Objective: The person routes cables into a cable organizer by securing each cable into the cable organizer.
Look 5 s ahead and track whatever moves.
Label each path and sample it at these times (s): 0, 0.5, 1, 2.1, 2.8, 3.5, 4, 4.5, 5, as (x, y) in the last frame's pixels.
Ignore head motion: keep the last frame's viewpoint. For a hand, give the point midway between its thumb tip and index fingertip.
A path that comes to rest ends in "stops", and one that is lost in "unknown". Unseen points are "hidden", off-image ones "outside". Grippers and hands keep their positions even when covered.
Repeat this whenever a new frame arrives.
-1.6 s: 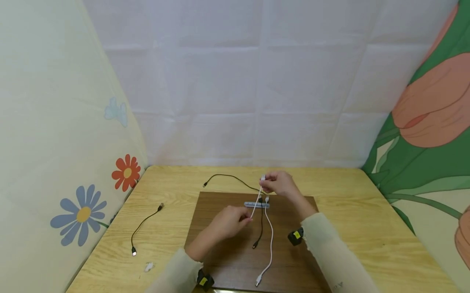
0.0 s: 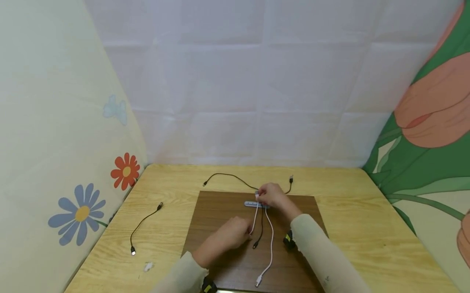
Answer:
left hand: (252, 240) (251, 240) (252, 243) (250, 244) (252, 244) (253, 242) (252, 244) (251, 246) (246, 247)
right hand: (260, 201) (258, 202) (258, 201) (257, 201) (259, 202) (259, 202) (260, 198) (273, 190) (285, 189)

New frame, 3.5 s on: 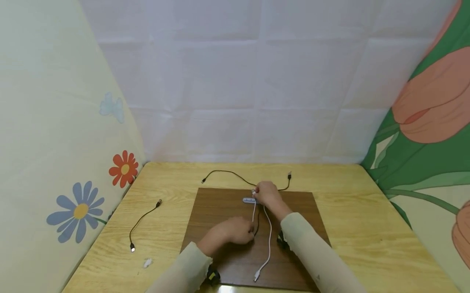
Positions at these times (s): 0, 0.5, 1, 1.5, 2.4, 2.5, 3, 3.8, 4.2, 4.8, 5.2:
left hand: (252, 239) (251, 240) (250, 242) (244, 244) (229, 232) (229, 232) unknown
right hand: (257, 199) (259, 194) (271, 187) (284, 185) (299, 183) (300, 183) (299, 183) (293, 185) (294, 186) (297, 184) (297, 176)

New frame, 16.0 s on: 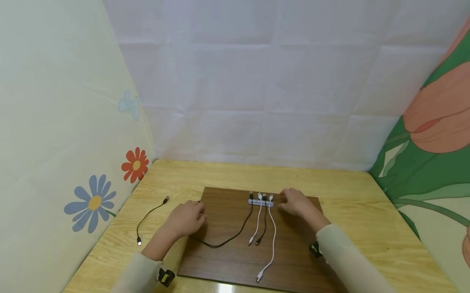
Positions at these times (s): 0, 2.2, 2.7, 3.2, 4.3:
short black USB cable: (146, 215) (149, 214) (152, 205) (163, 193) hidden
left hand: (205, 219) (145, 224) (150, 209) (162, 197) unknown
right hand: (283, 202) (294, 216) stops

